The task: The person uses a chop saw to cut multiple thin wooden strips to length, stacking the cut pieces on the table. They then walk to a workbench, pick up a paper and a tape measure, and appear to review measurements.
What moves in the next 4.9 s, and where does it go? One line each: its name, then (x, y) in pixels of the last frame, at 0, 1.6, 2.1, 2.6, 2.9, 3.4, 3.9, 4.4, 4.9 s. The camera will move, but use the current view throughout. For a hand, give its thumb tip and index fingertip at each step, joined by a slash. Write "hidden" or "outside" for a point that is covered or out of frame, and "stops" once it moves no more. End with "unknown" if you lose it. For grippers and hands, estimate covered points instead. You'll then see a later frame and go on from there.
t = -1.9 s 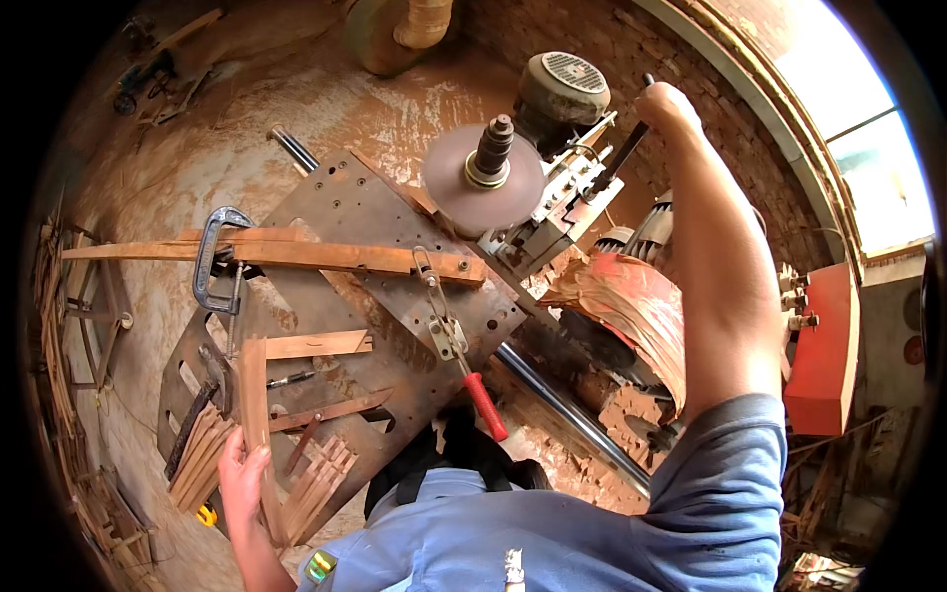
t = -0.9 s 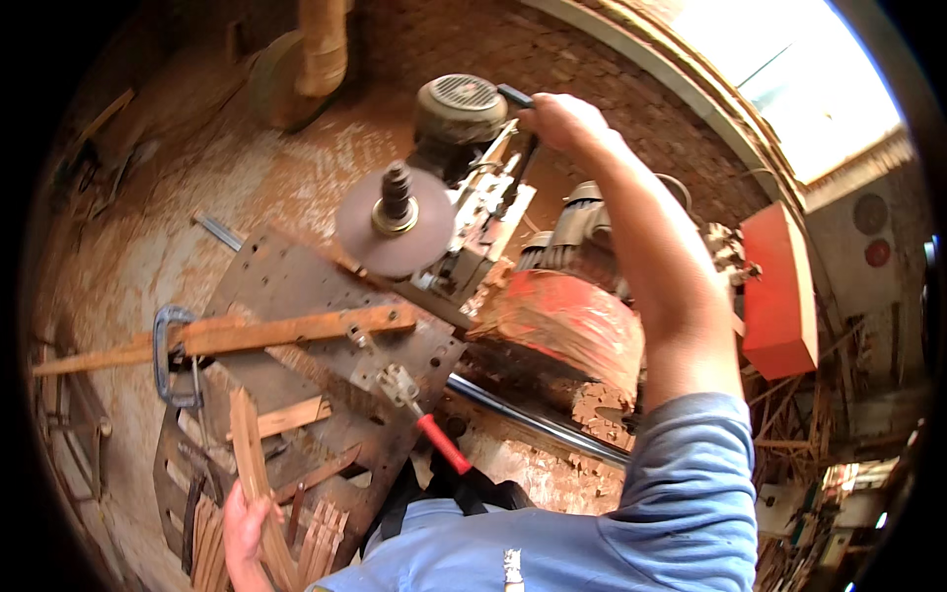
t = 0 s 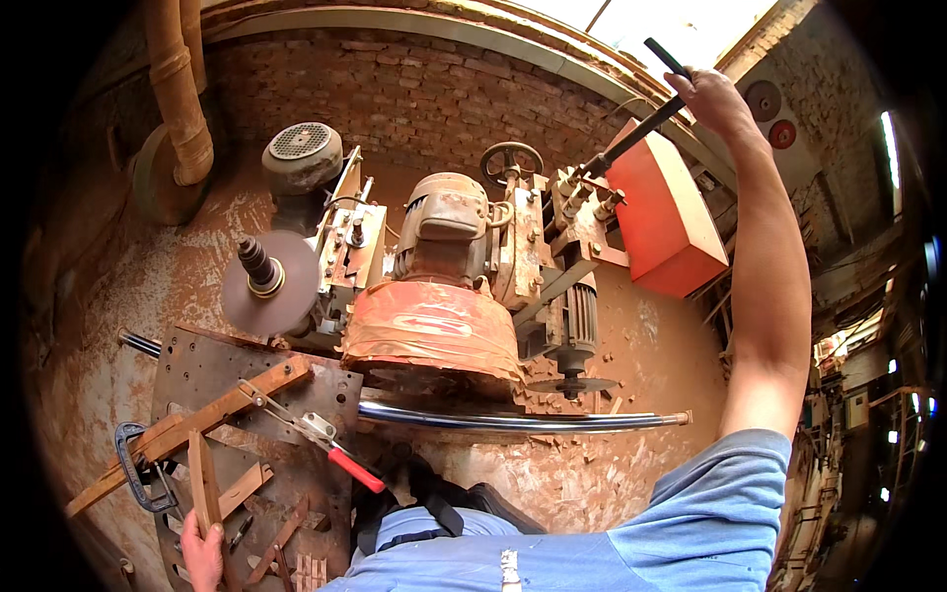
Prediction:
black T-handle socket wrench: (644, 129) (428, 265) stops
slotted metal sliding table with jig: (252, 451) (252, 451) (252, 451) (252, 451) (254, 485) (267, 496) (271, 485) (257, 478) (243, 474)
thin curved wooden strip: (207, 511) (197, 428) (205, 412) (210, 404) (212, 409) (227, 423) (237, 407) (224, 396) (206, 391)
left hand: (212, 529)/(205, 508) (225, 422)/(222, 401) (224, 414)/(220, 392) (224, 406)/(220, 384) (227, 407)/(224, 385) (249, 413)/(244, 397) (266, 425)/(243, 388) (248, 416)/(229, 381) (229, 411)/(213, 376)

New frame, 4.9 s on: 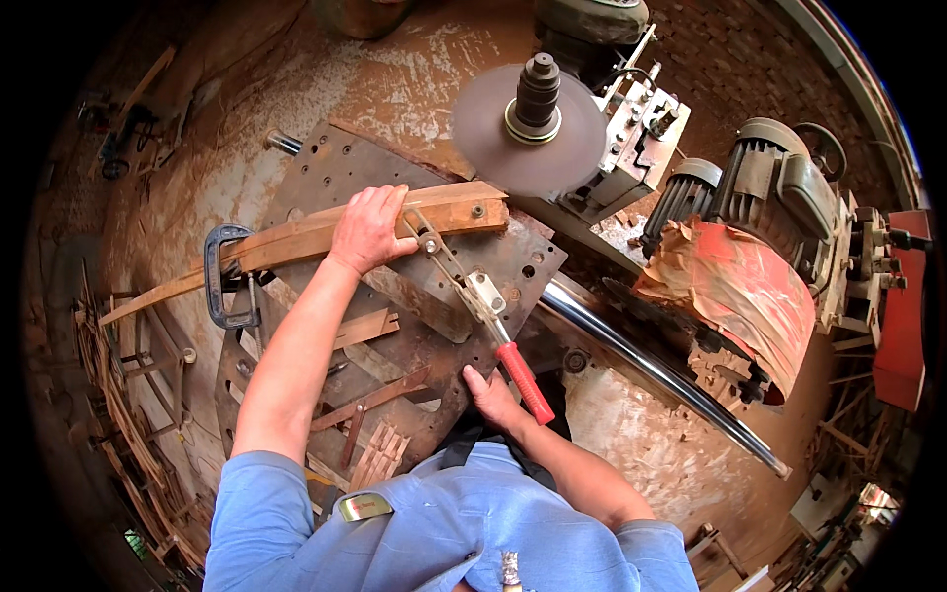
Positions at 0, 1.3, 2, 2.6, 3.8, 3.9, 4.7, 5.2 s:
slotted metal sliding table with jig: (382, 303) (372, 314) (378, 315) (393, 322) (377, 312) (377, 312) (382, 299) (378, 314)
thin curved wooden strip: (397, 203) (270, 165) (224, 420) (216, 413) stops
thin curved wooden strip: hidden hidden (281, 476) (281, 476) (363, 311) (361, 312) (294, 209) (413, 187)
left hand: (410, 234)/(404, 186) (278, 170)/(259, 151) (232, 408)/(220, 402) (270, 440)/(253, 428) (332, 295)/(349, 311) (334, 295)/(348, 316) (297, 221)/(307, 192) (425, 199)/(431, 173)
right hand: (462, 370)/(471, 347) (467, 331)/(458, 336) (526, 289)/(506, 291) (551, 294)/(529, 297) (489, 326)/(474, 328) (488, 327)/(474, 328) (475, 350)/(471, 344) (491, 368)/(488, 370)

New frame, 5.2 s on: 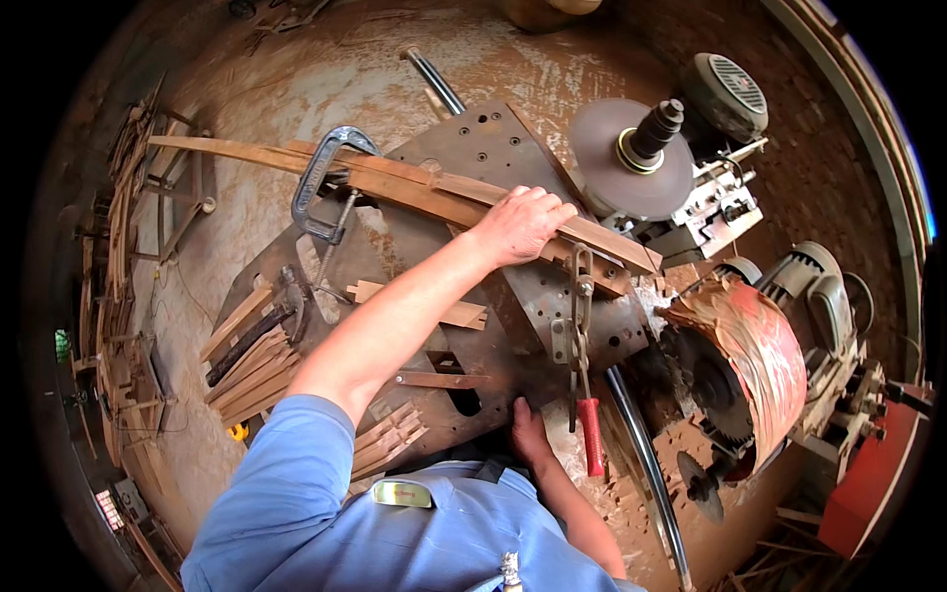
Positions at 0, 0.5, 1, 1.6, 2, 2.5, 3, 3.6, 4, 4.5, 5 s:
slotted metal sliding table with jig: (434, 296) (441, 293) (437, 276) (425, 247) (406, 216) (370, 208) (330, 244) (297, 268) (297, 277) (296, 286) (302, 279)
thin curved wooden strip: (550, 216) (530, 210) (526, 202) (501, 167) (467, 131) (422, 117) (390, 99) (157, 269) (173, 279) (163, 297) (163, 297)
thin curved wooden strip: hidden hidden hidden hidden hidden hidden hidden (218, 346) (218, 346) (217, 348) (183, 320)
left hand: (551, 230)/(570, 213) (530, 239)/(536, 197) (514, 241)/(521, 190) (489, 204)/(498, 162) (466, 171)/(477, 130) (435, 124)/(440, 109) (412, 111)/(406, 94) (171, 271)/(166, 257) (180, 277)/(182, 267) (206, 358)/(194, 347) (168, 315)/(177, 314)
right hand: (519, 396)/(508, 394) (500, 391)/(503, 379) (484, 383)/(498, 368) (465, 347)/(483, 334) (447, 306)/(464, 294) (422, 287)/(438, 281) (419, 302)/(415, 304) (396, 310)/(395, 306) (398, 314)/(398, 307) (396, 312)/(394, 307) (409, 310)/(405, 303)

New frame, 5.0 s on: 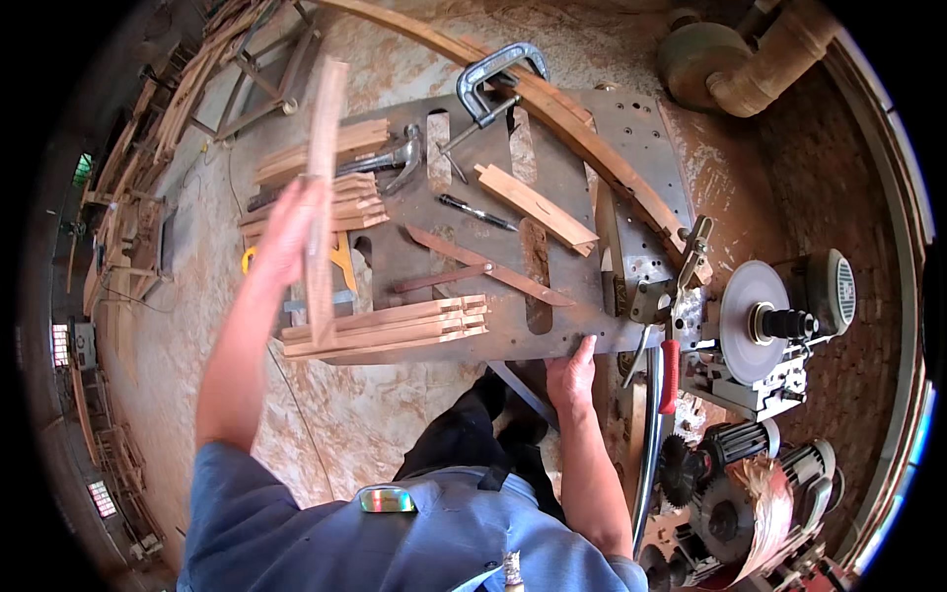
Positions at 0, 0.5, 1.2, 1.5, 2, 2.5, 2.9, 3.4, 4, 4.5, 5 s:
slotted metal sliding table with jig: (481, 237) (523, 282) (573, 355) (591, 355) (583, 358) (604, 363) (614, 353) (613, 303) (604, 238) (589, 217) (511, 219)
thin curved wooden strip: (320, 200) (533, 280) (594, 363) (675, 292) (718, 355) (713, 348) (719, 345) (723, 291) (716, 215) (684, 179) (680, 127)
left hand: (320, 183)/(326, 188) (536, 252)/(536, 272) (587, 360)/(611, 355) (661, 299)/(699, 290) (717, 367)/(735, 361) (707, 370)/(726, 343) (701, 373)/(729, 339) (701, 314)/(726, 286) (696, 242)/(722, 218) (695, 192)/(693, 175) (700, 152)/(683, 131)
right hand: (594, 335)/(577, 321) (598, 390)/(579, 375) (607, 447)/(593, 434) (606, 461)/(596, 445) (609, 471)/(586, 460) (612, 467)/(604, 453) (613, 459)/(606, 446) (606, 411)/(609, 400) (608, 341)/(604, 335) (613, 313)/(593, 312) (597, 326)/(575, 319)

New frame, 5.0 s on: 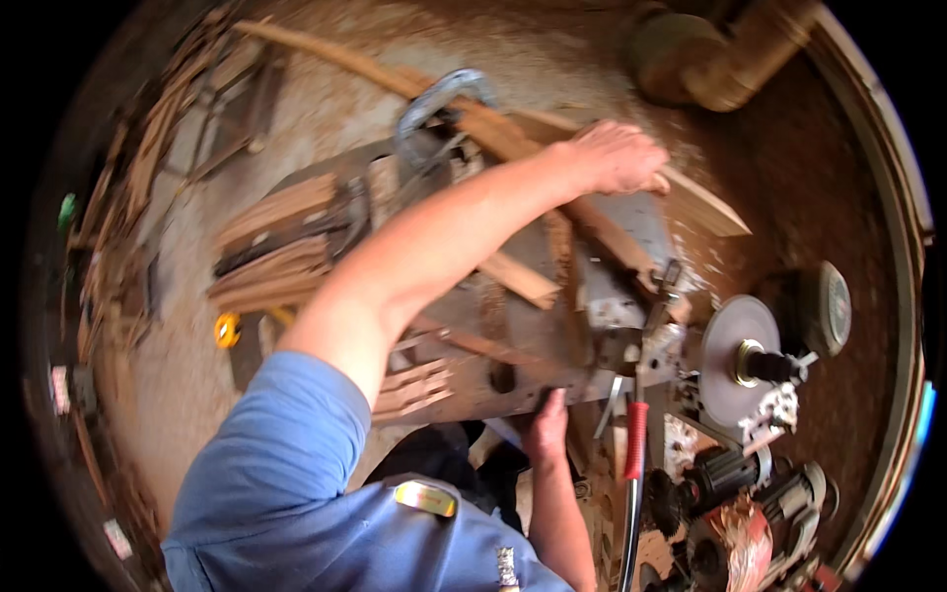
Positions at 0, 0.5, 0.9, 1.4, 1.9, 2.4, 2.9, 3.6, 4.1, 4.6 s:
slotted metal sliding table with jig: (459, 278) (408, 291) (405, 296) (402, 301) (417, 299) (509, 385) (534, 394) (563, 388) (553, 392) (575, 386)
thin curved wooden strip: (636, 163) (221, 221) (225, 235) (225, 235) (225, 235) (225, 235) hidden hidden hidden hidden
thin curved wooden strip: hidden (262, 311) (262, 311) (262, 318) (295, 320) (520, 408) (554, 445) (687, 360) (688, 366) (679, 355)
left hand: (663, 192)/(642, 166) (229, 222)/(228, 203) (234, 243)/(227, 223) (241, 331)/(235, 313) (266, 306)/(304, 309) (519, 397)/(521, 402) (553, 470)/(572, 462) (693, 379)/(714, 372) (691, 394)/(711, 382) (671, 401)/(703, 359)

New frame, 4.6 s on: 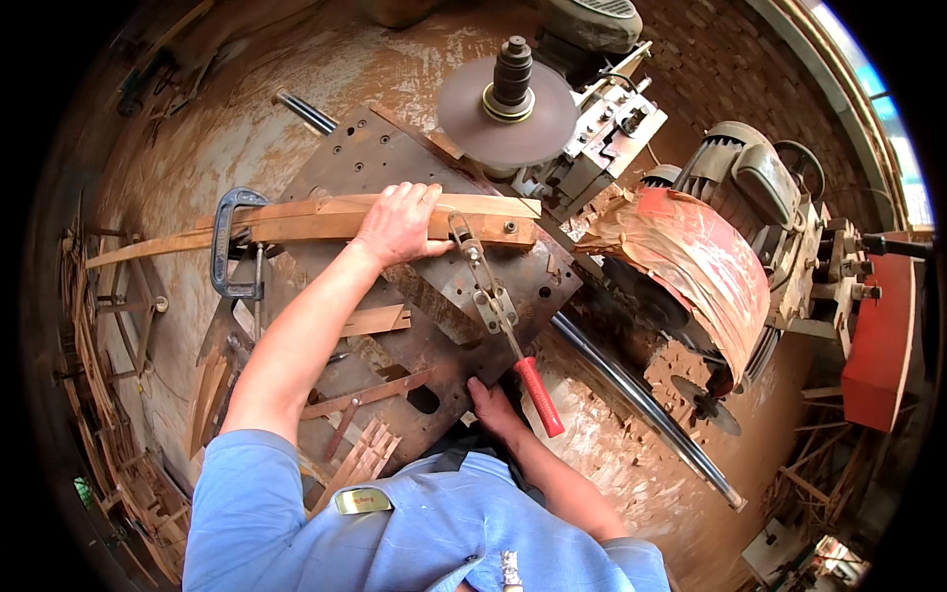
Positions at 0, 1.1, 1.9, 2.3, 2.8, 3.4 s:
slotted metal sliding table with jig: (385, 299) (329, 232) (252, 325) (251, 339) stops
thin curved wooden strip: (429, 203) (349, 141) (210, 227) (153, 390) (159, 391) (153, 382)
thin curved wooden strip: hidden hidden (185, 394) (185, 394) (185, 394) (152, 388)
left hand: (447, 244)/(435, 187) (365, 167)/(363, 123) (195, 236)/(195, 224) (152, 390)/(147, 385) (163, 399)/(153, 391) (147, 411)/(138, 403)
right hand: (468, 379)/(469, 366) (394, 303)/(403, 295) (359, 321)/(353, 323) (347, 334)/(346, 328) stops

